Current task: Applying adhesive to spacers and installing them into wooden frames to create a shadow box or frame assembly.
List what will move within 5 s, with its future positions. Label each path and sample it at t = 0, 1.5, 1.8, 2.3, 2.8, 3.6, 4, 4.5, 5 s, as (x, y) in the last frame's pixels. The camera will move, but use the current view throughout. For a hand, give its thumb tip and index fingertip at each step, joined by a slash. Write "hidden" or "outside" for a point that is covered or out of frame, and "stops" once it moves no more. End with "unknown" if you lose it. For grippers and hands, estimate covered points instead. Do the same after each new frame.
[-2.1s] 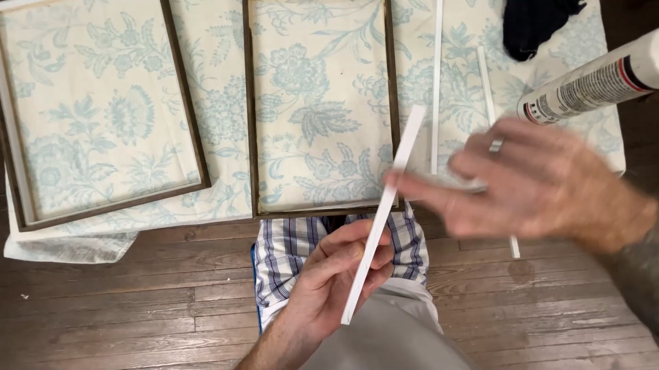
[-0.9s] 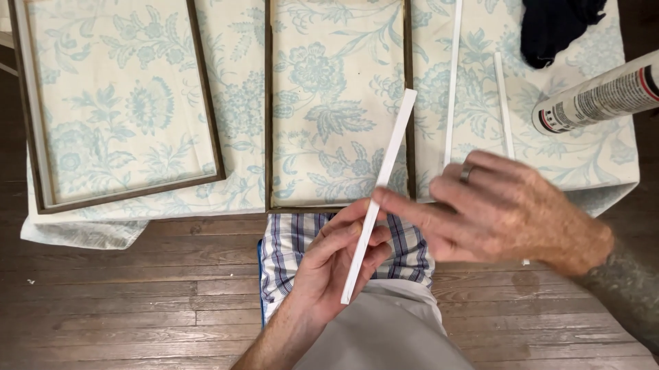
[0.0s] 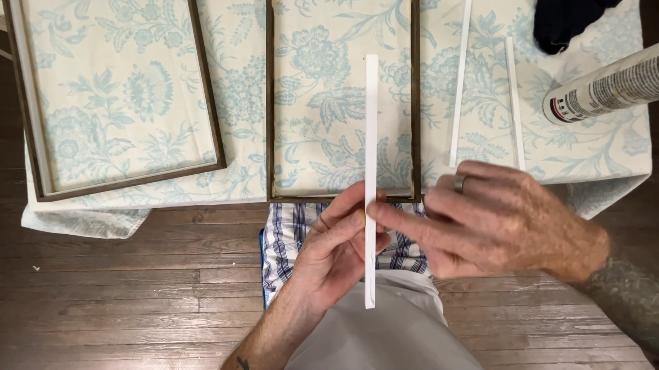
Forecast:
short white spacer strip: (371, 181) (368, 172) (370, 172) (372, 181) (369, 194) (367, 194) (375, 201) (368, 169) (355, 189)
left hand: (361, 220)/(363, 186) (360, 209)/(364, 173) (360, 212)/(364, 174) (362, 222)/(369, 186) (359, 230)/(365, 200) (356, 231)/(363, 201) (362, 240)/(371, 215) (355, 218)/(349, 186) (332, 214)/(334, 208)
right hand: (425, 234)/(383, 210) (424, 311)/(378, 297) (415, 308)/(373, 283) (421, 230)/(381, 187) (446, 130)/(407, 108) (429, 202)/(375, 186) (464, 99)/(416, 61) (439, 164)/(459, 82) (497, 153)/(564, 79)

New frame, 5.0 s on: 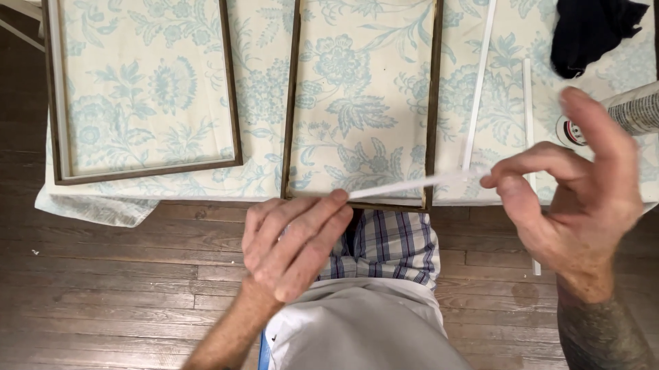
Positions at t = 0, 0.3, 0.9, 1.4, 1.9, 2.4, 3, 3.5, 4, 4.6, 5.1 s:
short white spacer strip: (369, 192) (358, 203) (361, 197) (355, 176) (367, 138) (393, 170) (377, 175) (363, 183) (359, 184) (360, 190) (359, 190)
dark wooden frame: (364, 88) (364, 88) (364, 88) (364, 88) (364, 88) (364, 88) (364, 88) (353, 99) (357, 98) (365, 103) (361, 103)
left hand: (344, 216)/(347, 209) (330, 224)/(342, 217) (323, 213)/(335, 206) (334, 191)/(329, 183) (363, 189)/(359, 170) (371, 180)/(379, 173) (360, 176)/(369, 173) (347, 185)/(355, 182) (345, 186)/(354, 184) (347, 192)/(355, 192) (345, 191)/(355, 191)
right hand: (507, 167)/(576, 101) (536, 192)/(644, 134) (490, 220)/(575, 151) (501, 159)/(525, 85) (416, 186)/(425, 120) (464, 191)/(531, 134) (414, 222)/(447, 156) (412, 211)/(434, 148) (406, 209)/(428, 151) (409, 207)/(426, 151) (410, 204)/(417, 153)

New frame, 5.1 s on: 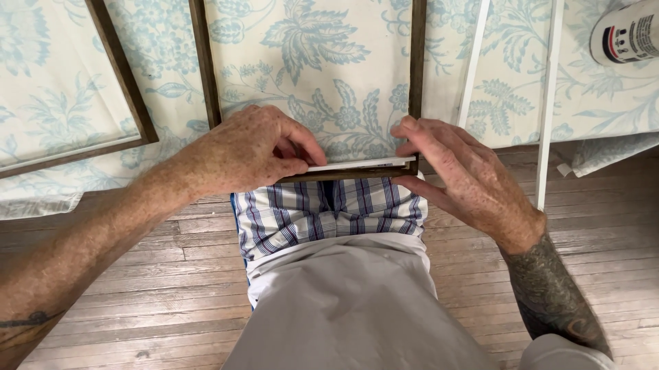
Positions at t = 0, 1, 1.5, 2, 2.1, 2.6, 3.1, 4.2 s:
short white spacer strip: (329, 166) (321, 166) (317, 166) (316, 172) (317, 168) (319, 169) (322, 173) (328, 176)
dark wooden frame: (314, 43) (303, 10) outside (301, 1) (301, 1) (310, 26) (312, 32) (319, 43)
left hand: (311, 171)/(324, 169) (306, 169)/(325, 166) (300, 171)/(320, 160) (305, 176)/(322, 165) (306, 174)/(322, 168) (311, 172)/(323, 171) (311, 174)/(325, 173) (245, 178)/(275, 165)
right hand: (398, 177)/(407, 123) (415, 94)/outside outside outside (402, 5)/outside (408, 182)/(421, 140) (413, 181)/(397, 139) (418, 178)/(376, 134)

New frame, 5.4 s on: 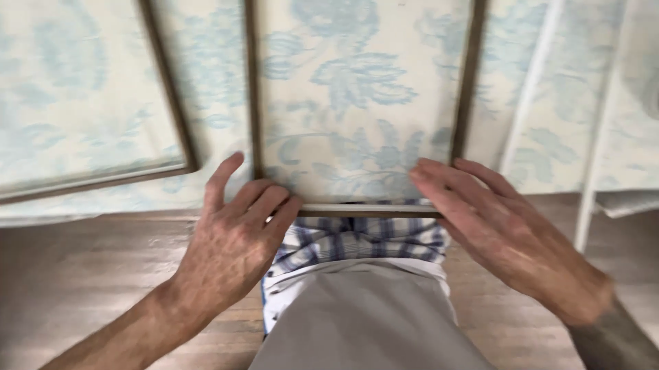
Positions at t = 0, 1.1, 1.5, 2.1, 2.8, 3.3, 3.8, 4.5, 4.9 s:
short white spacer strip: (352, 208) (335, 202) (338, 178) (367, 176) (363, 175) (353, 178) (357, 178) (369, 180) (318, 177)
dark wooden frame: (360, 70) (352, 68) (367, 41) (370, 41) (369, 39) (363, 34) (371, 27) (378, 0) (364, 11)
left hand: (275, 201)/(293, 203) (404, 206)/(432, 200) (419, 180)/(437, 164) (320, 186)/(364, 169) (293, 172)/(303, 144) (267, 167)/(283, 143) (286, 175)/(305, 178) (288, 68)/(252, 29) outside
right hand: (448, 218)/(416, 176) (444, 207)/(467, 146) (455, 185)/(485, 126) (444, 189)/(458, 128) (410, 186)/(404, 126) (380, 192)/(366, 127) (359, 192)/(342, 127) (486, 76)/outside (456, 138)/(579, 13)

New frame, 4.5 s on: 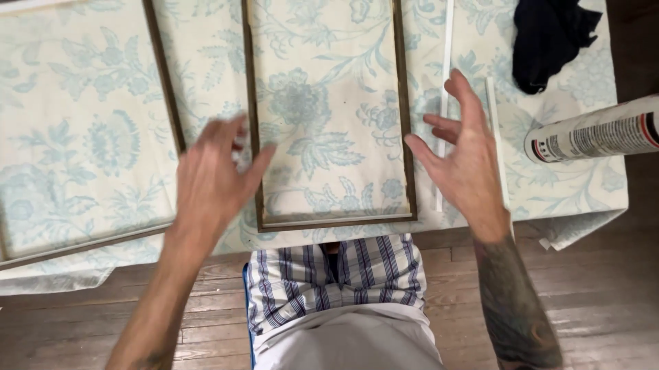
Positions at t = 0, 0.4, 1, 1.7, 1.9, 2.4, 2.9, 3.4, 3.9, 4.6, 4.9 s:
short white spacer strip: (336, 217) (299, 223) (197, 3) (264, 11) (264, 11) (264, 11) (264, 11) (264, 11) hidden hidden hidden
dark wooden frame: (328, 101) (325, 106) (290, 108) (298, 135) stops
short white spacer strip: hidden outside outside outside (337, 249) (323, 246) (355, 222) (362, 233) (377, 229) (371, 202) (368, 198)
white adhesive bottle with red nozzle: (603, 132) (603, 132) (603, 132) (603, 112) (607, 99) (618, 138) (613, 171) (604, 185) (596, 191) (542, 255) (539, 256)
left hand: (273, 142)/(249, 121) (251, 56)/(252, 43) (364, 79)/(389, 91) (367, 173)/(382, 167) (346, 246)/(345, 232) (329, 247)/(328, 235) (347, 221)/(369, 200) (357, 240)/(374, 209) (365, 251)/(372, 206) (366, 236)/(370, 171) (364, 232)/(368, 165)
right hand: (405, 140)/(455, 73) (386, 178)/(435, 103) (558, 337)/(589, 278) (610, 162)/(577, 80) (637, 147)/(578, 73) outside/(606, 96) outside outside/(658, 142) outside/(638, 156) outside/(624, 188) (638, 364)/(610, 204)

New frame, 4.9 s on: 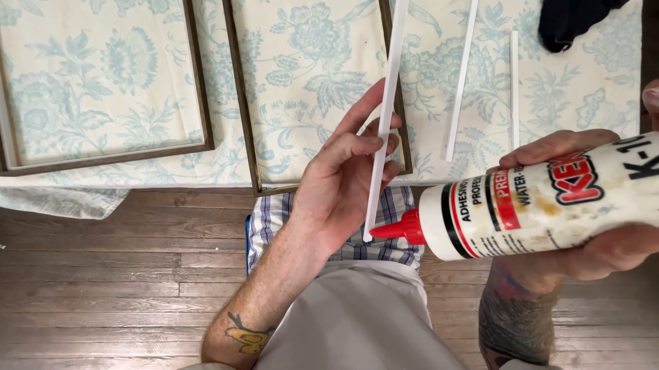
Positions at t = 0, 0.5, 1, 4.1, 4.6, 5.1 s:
short white spacer strip: (386, 115) (388, 109) (392, 108) (441, 155) (438, 166) (453, 165)
white adhesive bottle with red nozzle: (546, 199) (551, 199) (572, 197) hidden hidden outside
left hand: (379, 149)/(388, 86) (378, 143)/(385, 78) (381, 134)/(386, 76) (416, 187)/(431, 122) (411, 192)/(424, 135) (416, 199)/(421, 160)
right hand: (643, 248)/(632, 113) outside/(647, 106) (590, 185)/(658, 217) unknown

